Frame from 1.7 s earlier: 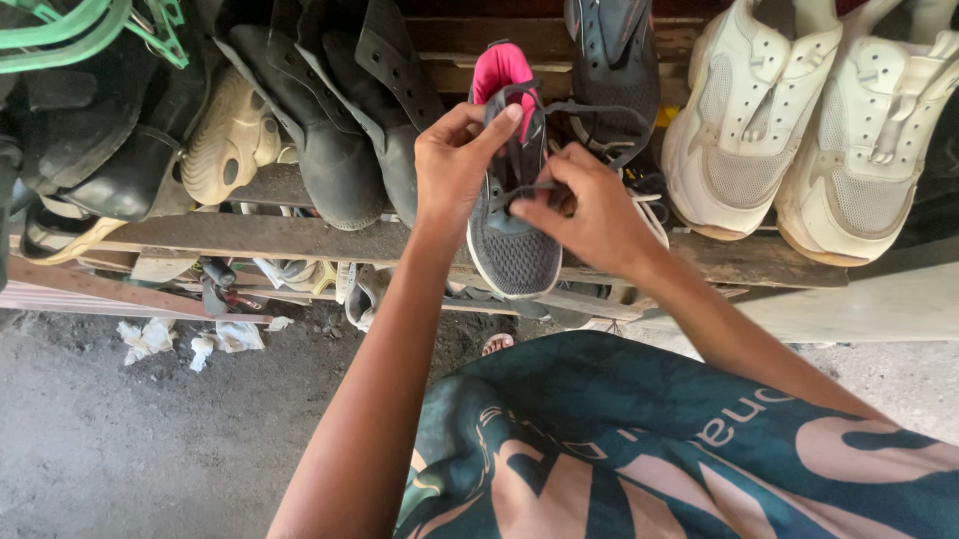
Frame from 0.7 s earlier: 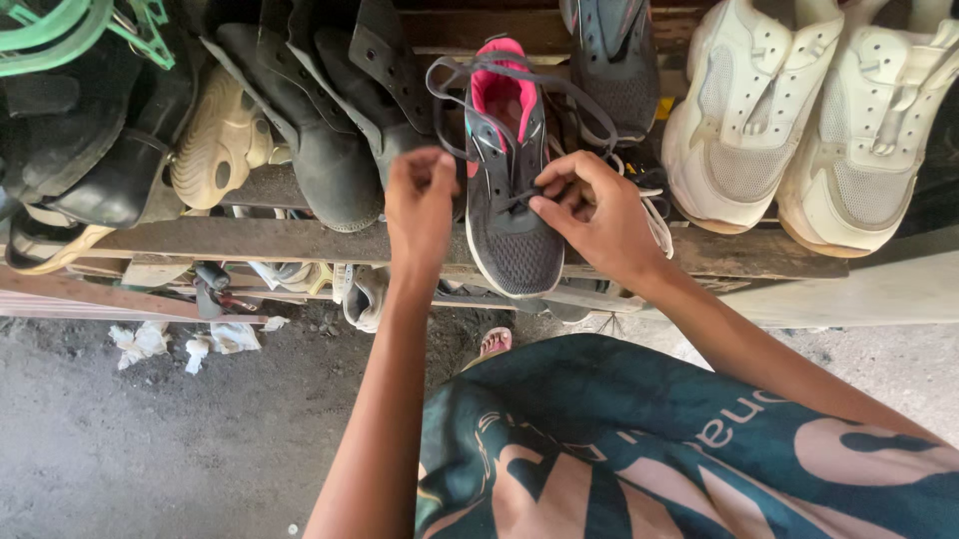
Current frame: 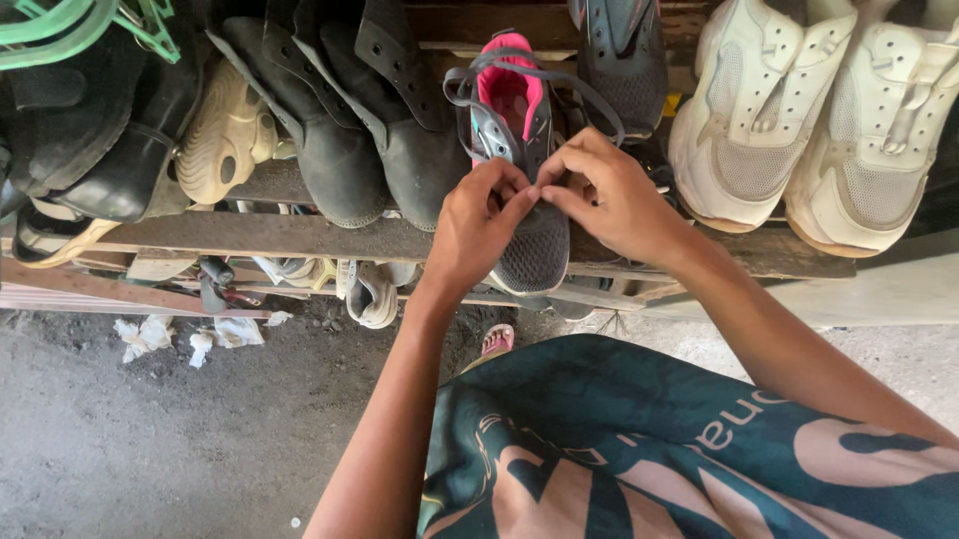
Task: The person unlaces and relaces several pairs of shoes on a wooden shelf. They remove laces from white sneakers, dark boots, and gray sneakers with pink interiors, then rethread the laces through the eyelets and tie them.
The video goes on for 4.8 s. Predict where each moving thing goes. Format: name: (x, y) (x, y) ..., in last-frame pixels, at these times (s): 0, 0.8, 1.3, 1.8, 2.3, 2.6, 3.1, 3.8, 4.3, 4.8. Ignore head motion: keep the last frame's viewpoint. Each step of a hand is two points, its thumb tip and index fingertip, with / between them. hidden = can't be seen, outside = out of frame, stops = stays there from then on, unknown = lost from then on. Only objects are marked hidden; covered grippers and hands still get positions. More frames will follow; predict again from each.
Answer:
gray sneaker with pink lining: (517, 165) (509, 175) (509, 176) (507, 182) (509, 177) (505, 186) (498, 192) stops
gray shoelace: (512, 97) (498, 102) (495, 107) (489, 123) (486, 110) (482, 105) (453, 114) (536, 109) (667, 60) (681, 106)
left hand: (531, 194)/(519, 190) (499, 173)/(492, 170) (515, 169)/(502, 171) (474, 133)/(476, 147) (484, 150)/(469, 158) (479, 116)/(487, 119) (352, 49)/(382, 42) (445, 167)/(453, 204) outside/(677, 17) outside
right hand: (547, 198)/(547, 183) (536, 198)/(536, 190) (534, 210)/(528, 187) (510, 239)/(537, 180) (524, 223)/(537, 199) (518, 213)/(522, 181) (515, 213)/(507, 211) (627, 1)/(611, 27) outside/(684, 62) (692, 82)/(659, 137)

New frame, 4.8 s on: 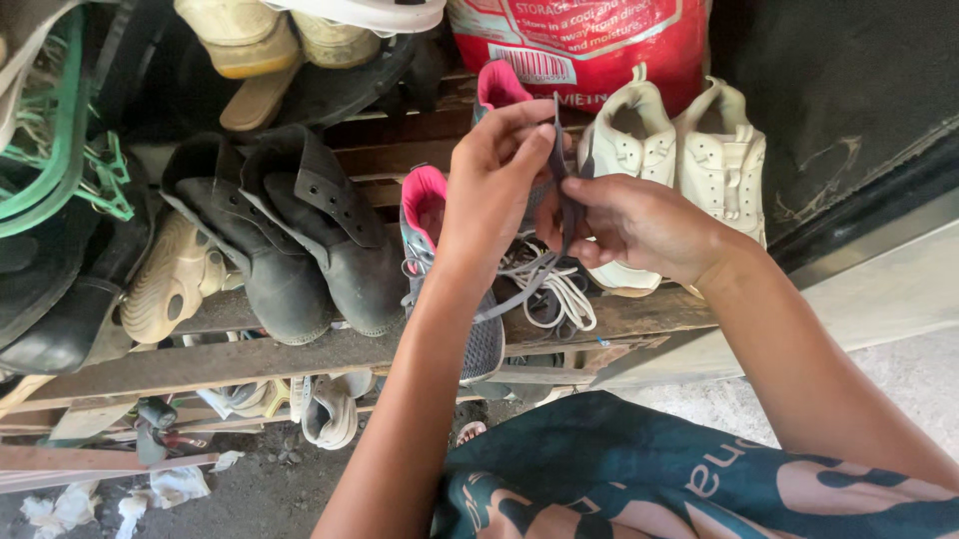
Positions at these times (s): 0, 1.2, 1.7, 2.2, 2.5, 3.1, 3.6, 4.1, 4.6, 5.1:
gray shoelace: (565, 202) (429, 195) (333, 242) (429, 234) (444, 215) (438, 232) (411, 253) (408, 248) (409, 250) (421, 258)
left hand: (549, 121)/(556, 101) (359, 121)/(377, 113) (137, 215)/(159, 210) (350, 206)/(341, 189) (459, 244)/(437, 210) (447, 240)/(444, 231) (397, 221)/(397, 223) (392, 216)/(394, 222) (392, 221)/(394, 227) (393, 221)/(396, 230)
right hand: (570, 184)/(555, 226) (454, 250)/(461, 265) (466, 273)/(471, 290) (462, 215)/(451, 234) (471, 211)/(455, 226) (460, 217)/(441, 225) (447, 300)/(444, 295) (452, 300)/(456, 290) (449, 299)/(456, 288) (466, 297)/(463, 283)

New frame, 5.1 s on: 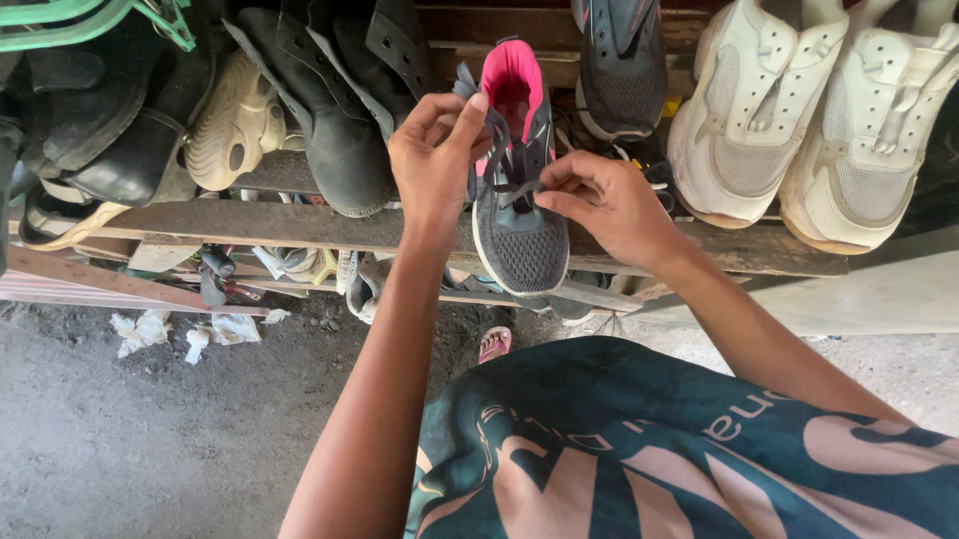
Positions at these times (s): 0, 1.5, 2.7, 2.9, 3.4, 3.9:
gray shoelace: (499, 150) (536, 134) (520, 119) (523, 118) (525, 119) (525, 109)
left hand: (476, 100)/(477, 112) (525, 92)/(523, 103) (506, 71)/(506, 85) (513, 67)/(515, 80) (496, 61)/(502, 83) (493, 58)/(500, 77)
right hand: (542, 202)/(539, 186) (578, 114)/(565, 119) (554, 183)/(534, 169) (529, 194)/(537, 167) (547, 162)/(550, 163) (545, 162)/(557, 162)

